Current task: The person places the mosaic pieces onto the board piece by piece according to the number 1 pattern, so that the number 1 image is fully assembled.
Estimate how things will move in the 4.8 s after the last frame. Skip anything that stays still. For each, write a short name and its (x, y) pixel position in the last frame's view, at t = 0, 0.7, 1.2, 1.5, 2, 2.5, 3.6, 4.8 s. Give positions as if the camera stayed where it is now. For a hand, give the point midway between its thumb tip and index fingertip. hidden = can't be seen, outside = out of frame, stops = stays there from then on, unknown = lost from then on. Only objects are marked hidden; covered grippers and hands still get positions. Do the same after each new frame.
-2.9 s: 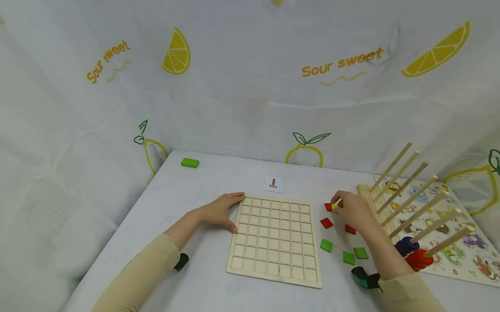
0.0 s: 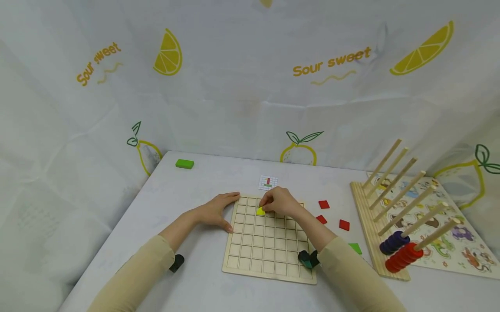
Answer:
right hand: (267, 209) (268, 210) (267, 210) (268, 210) (277, 201) (297, 190) (331, 206) (327, 199)

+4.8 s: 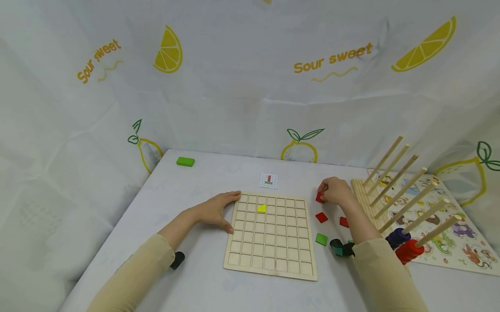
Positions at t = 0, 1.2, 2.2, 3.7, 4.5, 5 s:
red square mosaic tile: (320, 198) (285, 198) (271, 209) stops
right hand: (327, 197) (292, 197) (278, 207) (280, 206) (308, 193) (320, 198)

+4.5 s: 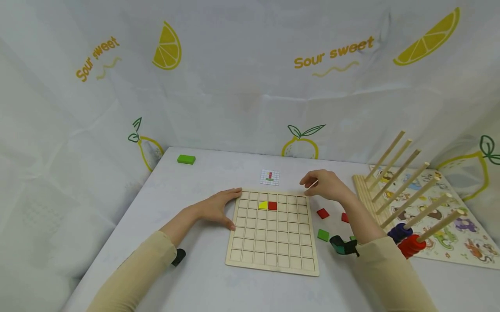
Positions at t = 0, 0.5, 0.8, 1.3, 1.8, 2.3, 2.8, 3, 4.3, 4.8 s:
red square mosaic tile: (323, 213) (323, 213) (323, 213) (323, 213) (322, 213) (322, 210) (320, 209) (319, 208) (288, 204) (277, 208)
right hand: (309, 190) (321, 195) (326, 202) (330, 214) (330, 216) (330, 214) (326, 210) (325, 209) (295, 203) (282, 207)

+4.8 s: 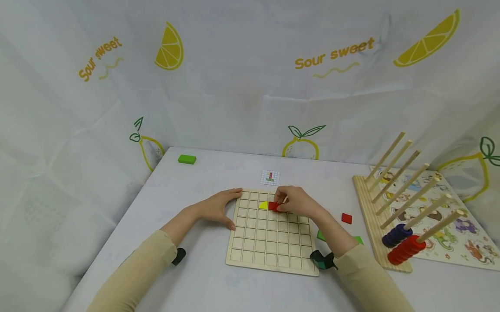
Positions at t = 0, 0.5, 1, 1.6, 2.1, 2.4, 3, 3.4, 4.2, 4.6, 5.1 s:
red square mosaic tile: (347, 218) (347, 218) (347, 218) (347, 218) (347, 218) (347, 218) (347, 218) (347, 218) (347, 218) (343, 217) (337, 212)
right hand: (282, 207) (279, 211) (279, 214) (278, 214) (279, 214) (278, 215) (287, 203) (307, 197) (346, 213) (348, 217) (344, 217)

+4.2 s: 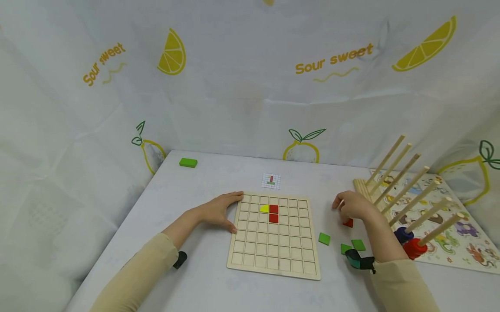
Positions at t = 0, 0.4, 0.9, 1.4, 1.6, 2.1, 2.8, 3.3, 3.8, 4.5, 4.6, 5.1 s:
red square mosaic tile: (348, 223) (344, 219) (338, 215) (321, 205) (314, 206) (297, 207) (278, 215) (276, 217) (274, 224) stops
right hand: (347, 215) (348, 220) (345, 220) (329, 206) (321, 205) (304, 206) (286, 213) (283, 215) (280, 223) stops

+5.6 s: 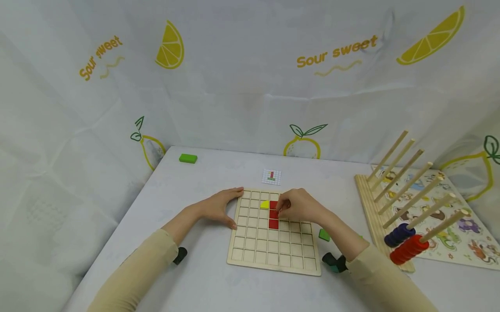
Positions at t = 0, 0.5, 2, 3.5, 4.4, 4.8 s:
green square mosaic tile: (324, 235) (324, 235) (323, 231) (308, 208) (279, 210) (269, 214)
right hand: (285, 216) (298, 216) (329, 233) (314, 207) (286, 211) (275, 213)

